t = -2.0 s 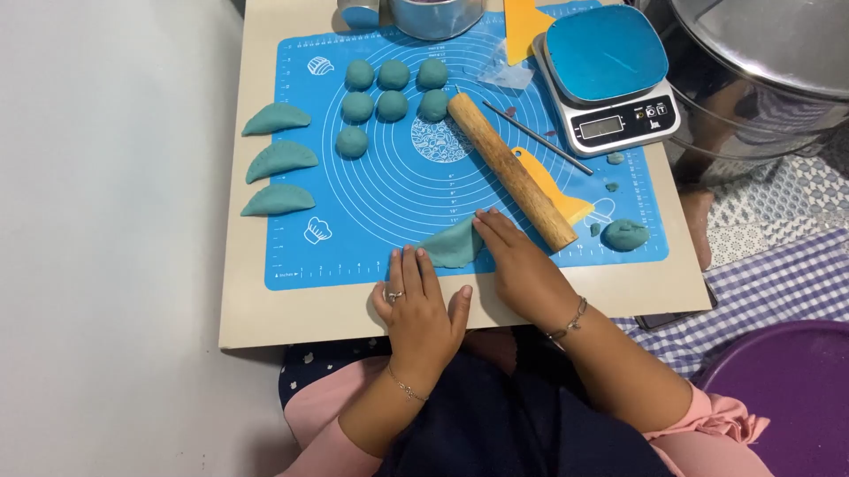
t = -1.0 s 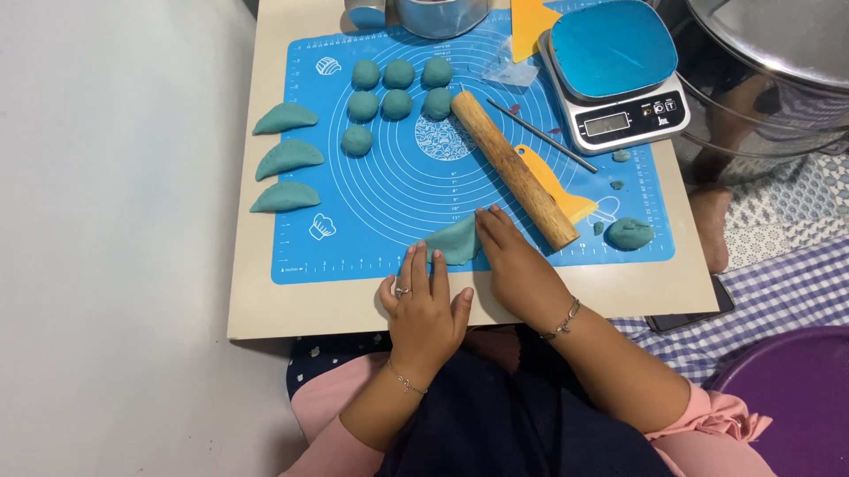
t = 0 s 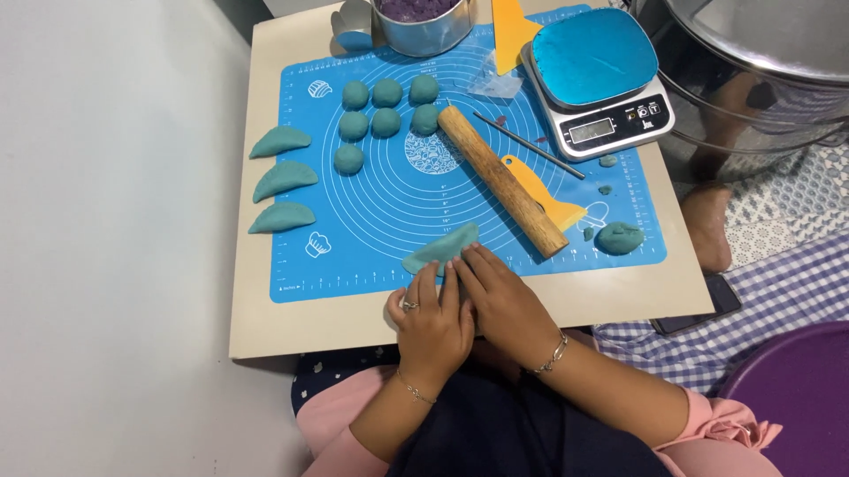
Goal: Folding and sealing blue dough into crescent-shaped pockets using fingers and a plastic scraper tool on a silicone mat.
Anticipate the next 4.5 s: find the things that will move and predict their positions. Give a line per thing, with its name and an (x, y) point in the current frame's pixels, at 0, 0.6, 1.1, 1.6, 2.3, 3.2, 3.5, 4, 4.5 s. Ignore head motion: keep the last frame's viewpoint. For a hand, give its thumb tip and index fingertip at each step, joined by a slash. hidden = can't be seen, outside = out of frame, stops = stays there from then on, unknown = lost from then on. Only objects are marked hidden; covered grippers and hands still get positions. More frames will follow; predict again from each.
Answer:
left hand: (467, 299)/(451, 265) (470, 302)/(449, 268) (465, 302)/(446, 269) (463, 306)/(446, 272) (470, 302)/(441, 272) (470, 304)/(443, 267) (472, 303)/(437, 270) (471, 300)/(429, 264) (462, 289)/(421, 260)
right hand: (472, 288)/(452, 259) (470, 291)/(456, 262) (462, 295)/(450, 270) (468, 292)/(448, 263) (476, 288)/(458, 258) (485, 281)/(461, 256) (491, 276)/(469, 251) (499, 255)/(468, 234) (502, 254)/(468, 228)

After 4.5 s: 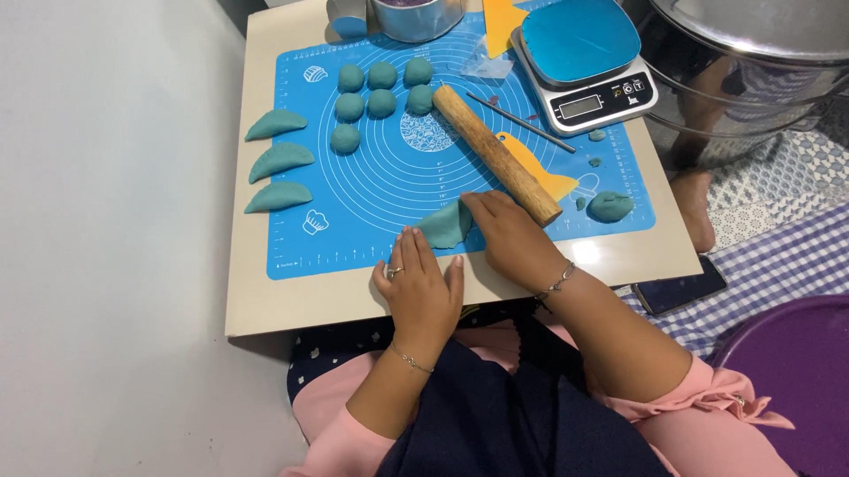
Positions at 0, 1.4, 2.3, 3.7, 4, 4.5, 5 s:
left hand: (460, 258)/(419, 232) (457, 264)/(435, 241) stops
right hand: (498, 224)/(465, 200) (488, 249)/(462, 219) (464, 256)/(449, 234) (466, 258)/(450, 235) (470, 257)/(453, 232) (471, 255)/(457, 229) (476, 253)/(460, 223)

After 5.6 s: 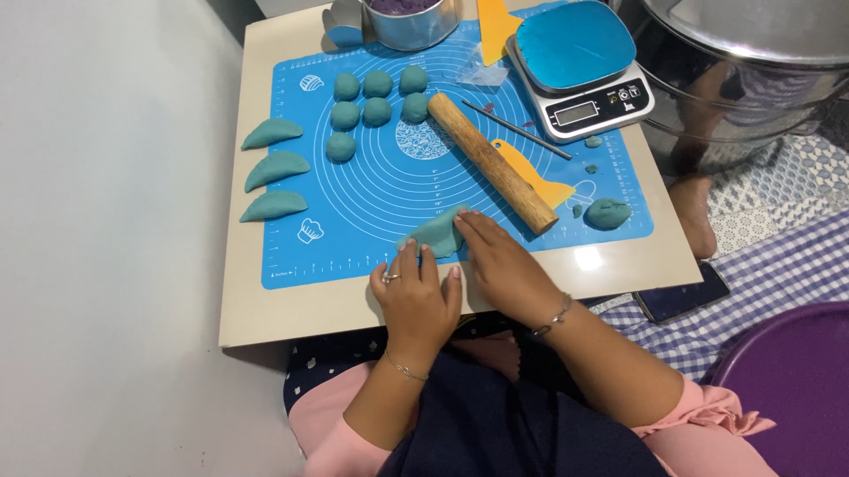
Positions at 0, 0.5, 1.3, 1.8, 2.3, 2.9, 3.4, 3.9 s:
left hand: (456, 269)/(429, 247) (447, 267)/(420, 244) (444, 269)/(415, 245) (437, 269)/(407, 243) (433, 271)/(404, 247) (431, 273)/(403, 247) (440, 270)/(414, 245) (442, 269)/(415, 244)
right hand: (480, 254)/(458, 222) (496, 239)/(464, 214) stops

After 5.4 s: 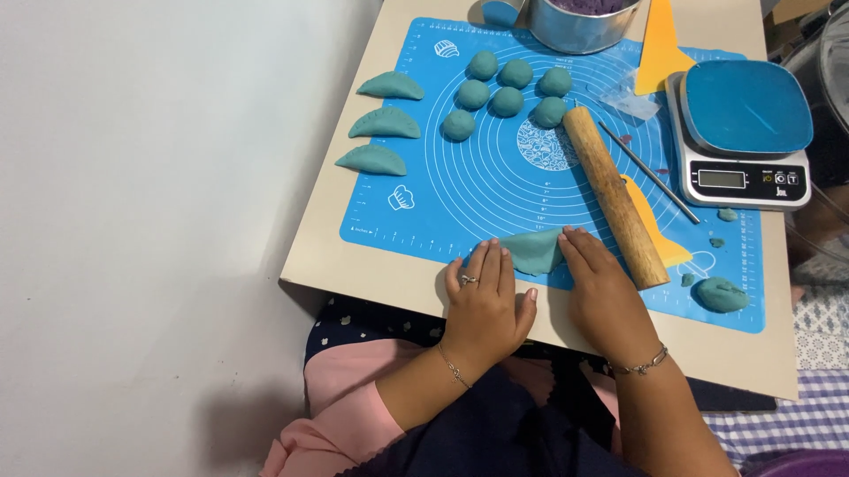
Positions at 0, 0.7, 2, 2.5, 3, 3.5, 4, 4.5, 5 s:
folded blue dough pocket: (533, 250) (532, 250) (533, 250) (529, 252) (500, 274) stops
left hand: (535, 291)/(510, 254) (537, 290)/(508, 250) (537, 293)/(510, 256) (517, 293)/(503, 253) (406, 297)/(385, 273) (345, 350)/(307, 324) (326, 429)/(316, 413) (319, 398)/(296, 374) (366, 311)/(341, 283)
right hand: (588, 275)/(561, 241) (585, 274)/(561, 241) (585, 274)/(560, 245) (580, 278)/(558, 244) (487, 312)/(461, 282) (398, 325)/(373, 305) (360, 329)/(340, 307) (376, 313)/(352, 297) (378, 305)/(358, 288)

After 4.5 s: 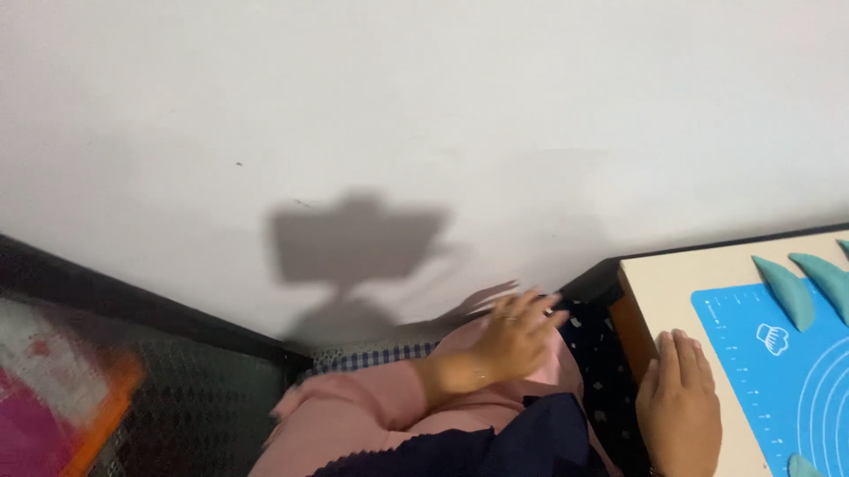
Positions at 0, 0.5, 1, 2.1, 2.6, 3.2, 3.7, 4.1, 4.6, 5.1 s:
folded blue dough pocket: (804, 468) (804, 468) (804, 468) (804, 468) (804, 468) outside outside outside outside outside
left hand: (551, 339)/(565, 313) (654, 352)/(666, 318) (668, 349)/(677, 326) (674, 351)/(684, 332) (742, 450)/(754, 434) outside outside outside outside outside
right hand: (659, 363)/(665, 335) (665, 362)/(673, 337) (673, 362)/(685, 339) (732, 439)/(742, 414) outside outside outside outside outside outside

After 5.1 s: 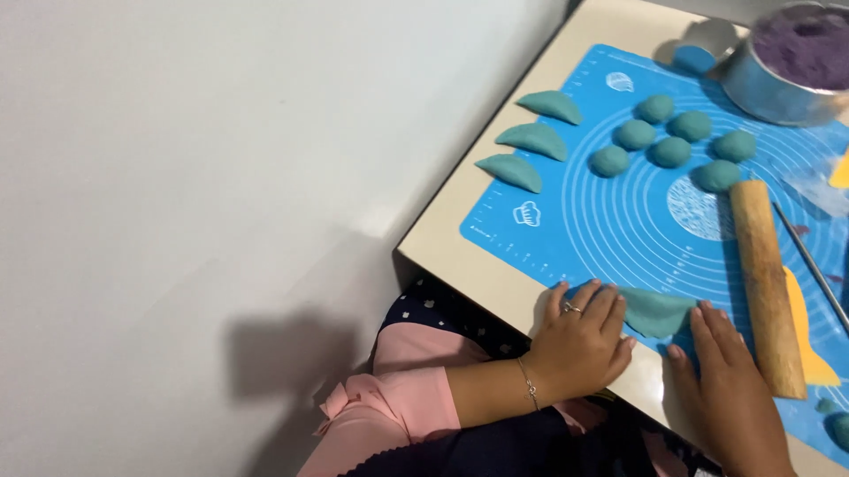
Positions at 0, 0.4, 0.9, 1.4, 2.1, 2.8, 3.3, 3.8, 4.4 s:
folded blue dough pocket: (657, 311) (655, 312) (660, 313) (660, 313) (661, 313) (660, 312) (661, 312) (653, 314) (641, 324)
left hand: (632, 339)/(622, 299) (630, 328)/(625, 298) (631, 331)/(629, 303) (627, 332)/(627, 300) (629, 332)/(628, 297) (628, 332)/(627, 298) (627, 331)/(625, 297) (598, 321)/(594, 286) (447, 320)/(414, 284)
right hand: (674, 355)/(695, 311) (670, 353)/(691, 307) (670, 351)/(693, 309) (667, 353)/(692, 311) (669, 352)/(692, 310) (668, 354)/(691, 310) (668, 353)/(692, 310) (671, 354)/(695, 310) (523, 349)/(517, 309)

